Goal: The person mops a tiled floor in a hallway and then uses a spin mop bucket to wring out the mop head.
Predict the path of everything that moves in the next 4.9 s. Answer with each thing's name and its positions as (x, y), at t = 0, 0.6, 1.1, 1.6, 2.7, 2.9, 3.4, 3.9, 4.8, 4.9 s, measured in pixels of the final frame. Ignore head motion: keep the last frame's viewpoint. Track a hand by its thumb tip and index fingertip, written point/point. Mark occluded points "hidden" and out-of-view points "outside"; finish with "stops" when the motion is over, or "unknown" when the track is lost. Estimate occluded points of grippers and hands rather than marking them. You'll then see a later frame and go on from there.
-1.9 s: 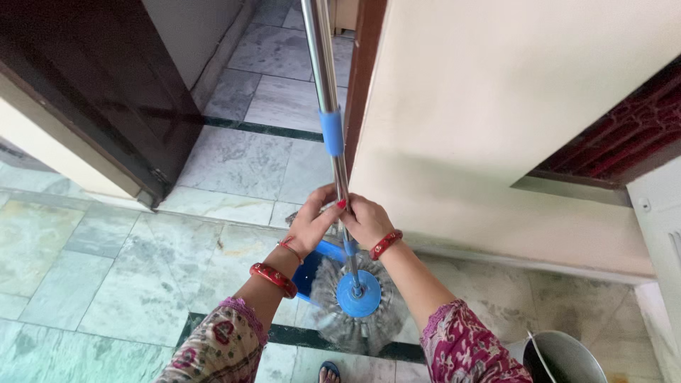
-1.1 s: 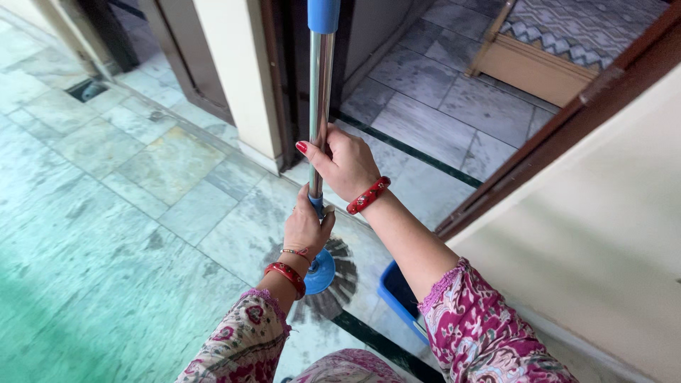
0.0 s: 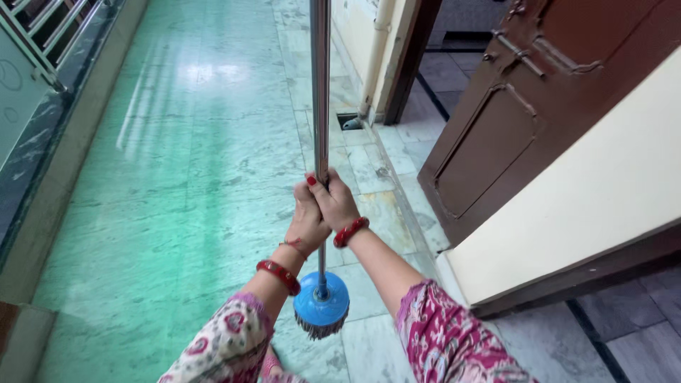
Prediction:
spin mop with steel handle and blue head: (322, 202) (317, 182) (329, 137) (344, 123) (388, 92) (313, 181) (283, 151) (284, 121) (214, 57) (205, 69)
left hand: (336, 204)/(315, 176) (324, 200)/(316, 194) (325, 251)/(309, 226) (293, 235)/(282, 230) (422, 127)/(398, 61) (362, 105)/(349, 98) (293, 158)/(284, 154) (280, 138)/(268, 145) (215, 67)/(223, 73) (213, 78)/(212, 82)
right hand: (312, 176)/(310, 172) (296, 148)/(304, 148) (303, 121)/(315, 139) (316, 108)/(318, 121) (315, 173)/(320, 165) (296, 179)/(300, 170) (286, 37)/outside (283, 23)/(291, 27) (204, 43)/(197, 35) (204, 31)/(188, 26)

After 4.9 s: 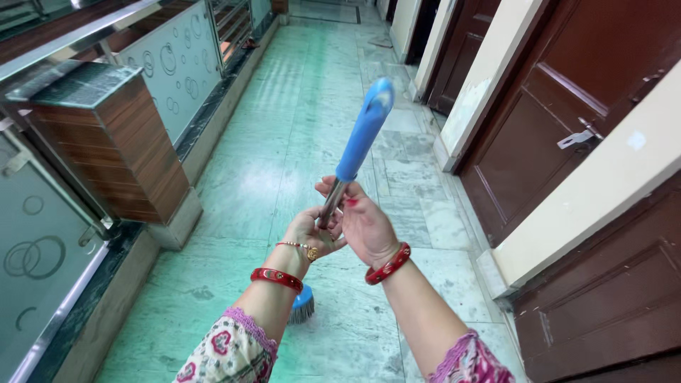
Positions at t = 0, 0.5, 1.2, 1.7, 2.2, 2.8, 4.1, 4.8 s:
spin mop with steel handle and blue head: (330, 211) (317, 173) (312, 174) (294, 143) (287, 107) (285, 74) (294, 25) (308, 7)
left hand: (329, 205)/(327, 211) (313, 180)/(312, 179) (328, 185)/(335, 196) (304, 155)/(307, 163) (288, 124)/(291, 127) (283, 84)/(286, 88) (292, 44)/(294, 44) (307, 20)/(309, 20)
right hand: (351, 195)/(330, 180) (330, 135)/(320, 140) (325, 191)/(326, 189) (302, 160)/(301, 162) (289, 130)/(289, 132) (284, 87)/(284, 90) (291, 37)/(292, 39) (306, 20)/(306, 22)

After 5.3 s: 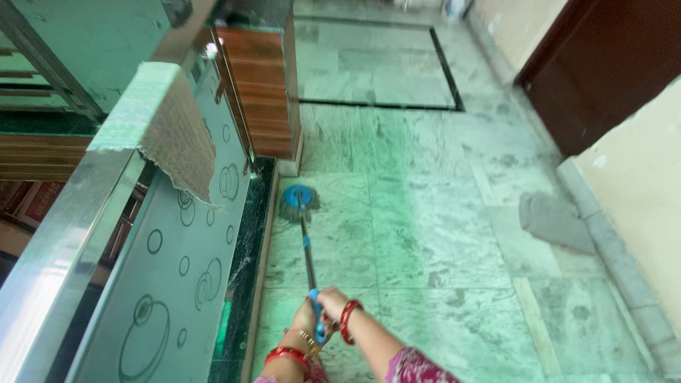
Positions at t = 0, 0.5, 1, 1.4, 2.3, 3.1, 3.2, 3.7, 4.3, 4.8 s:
spin mop with steel handle and blue head: (306, 243) (309, 237) (374, 232) (453, 245) (328, 257) (432, 262) (457, 263) (442, 273) (296, 313) (338, 314)
left hand: (312, 301)/(318, 317) (315, 290)/(314, 288) (371, 277)/(376, 289) (435, 282)/(437, 291) (327, 316)/(343, 322) (425, 315)/(435, 327) (444, 314)/(453, 326) (429, 318)/(438, 331) (310, 382)/outside outside
right hand: (314, 302)/(319, 313) (304, 278)/(308, 274) (360, 272)/(363, 269) (434, 271)/(434, 273) (327, 302)/(331, 284) (417, 302)/(422, 291) (440, 302)/(446, 296) (424, 307)/(429, 303) (302, 362)/(306, 343) (335, 364)/(340, 341)

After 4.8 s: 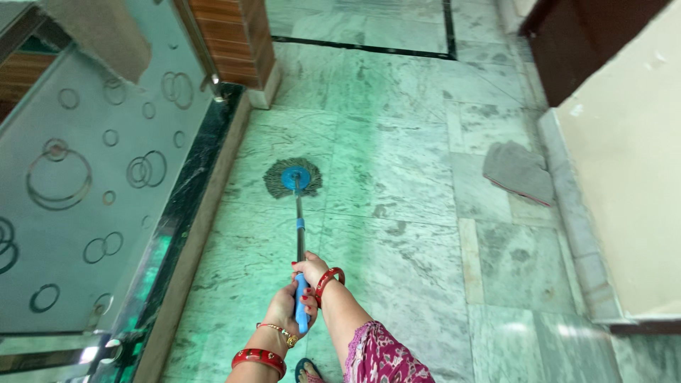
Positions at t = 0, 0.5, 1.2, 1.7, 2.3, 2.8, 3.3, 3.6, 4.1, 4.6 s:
spin mop with steel handle and blue head: (300, 224) (413, 257) (368, 274) (264, 305) (331, 327) outside outside outside outside outside
left hand: (296, 280)/(305, 288) (388, 302)/(392, 317) (343, 327)/(351, 337) (270, 375)/(285, 380) outside outside outside outside outside outside
right hand: (294, 266)/(304, 252) (390, 287)/(389, 284) (347, 306)/(359, 294) (271, 350)/(278, 322) (328, 372)/(334, 348) outside outside outside outside outside

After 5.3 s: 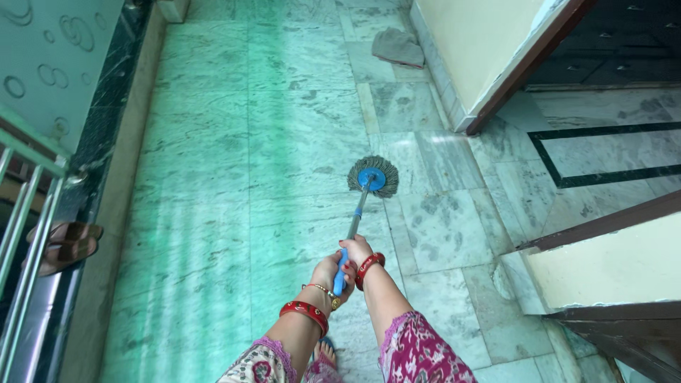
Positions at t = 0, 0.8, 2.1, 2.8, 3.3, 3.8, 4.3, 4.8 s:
spin mop with steel handle and blue head: (359, 213) (225, 247) (348, 255) (352, 268) (257, 282) (180, 314) (268, 306) (383, 317)
left hand: (341, 250)/(347, 260) (227, 299)/(237, 304) (336, 302)/(339, 317) (323, 319)/(329, 332) (247, 353)/(258, 365) (197, 380)/outside (271, 365)/outside (369, 372)/outside
right hand: (343, 241)/(344, 242) (223, 289)/(234, 275) (336, 293)/(342, 280) (321, 313)/(334, 299) (246, 350)/(271, 308) outside/(192, 340) (264, 362)/(261, 332) (363, 354)/(364, 332)

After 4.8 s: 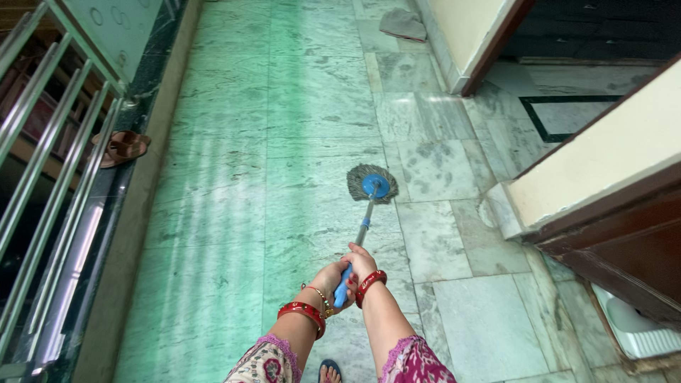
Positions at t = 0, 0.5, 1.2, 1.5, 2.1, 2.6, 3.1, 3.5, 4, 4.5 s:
spin mop with steel handle and blue head: (365, 223) (346, 230) (205, 257) (228, 257) (321, 261) (379, 277) (301, 279) (207, 304) (214, 315) (327, 319)
left hand: (350, 261)/(352, 273) (327, 268)/(329, 278) (208, 314)/(222, 319) (245, 311)/(252, 315) (315, 315)/(317, 324) (367, 323)/(366, 334) (282, 341)/(286, 348) (206, 378)/(217, 378) outside outside
right hand: (347, 256)/(350, 243) (325, 262)/(332, 256) (208, 312)/(225, 282) (238, 307)/(236, 284) (313, 305)/(315, 283) (362, 309)/(363, 307) (286, 325)/(303, 303) (209, 368)/(225, 328) (225, 379)/(235, 338) (315, 365)/(321, 353)

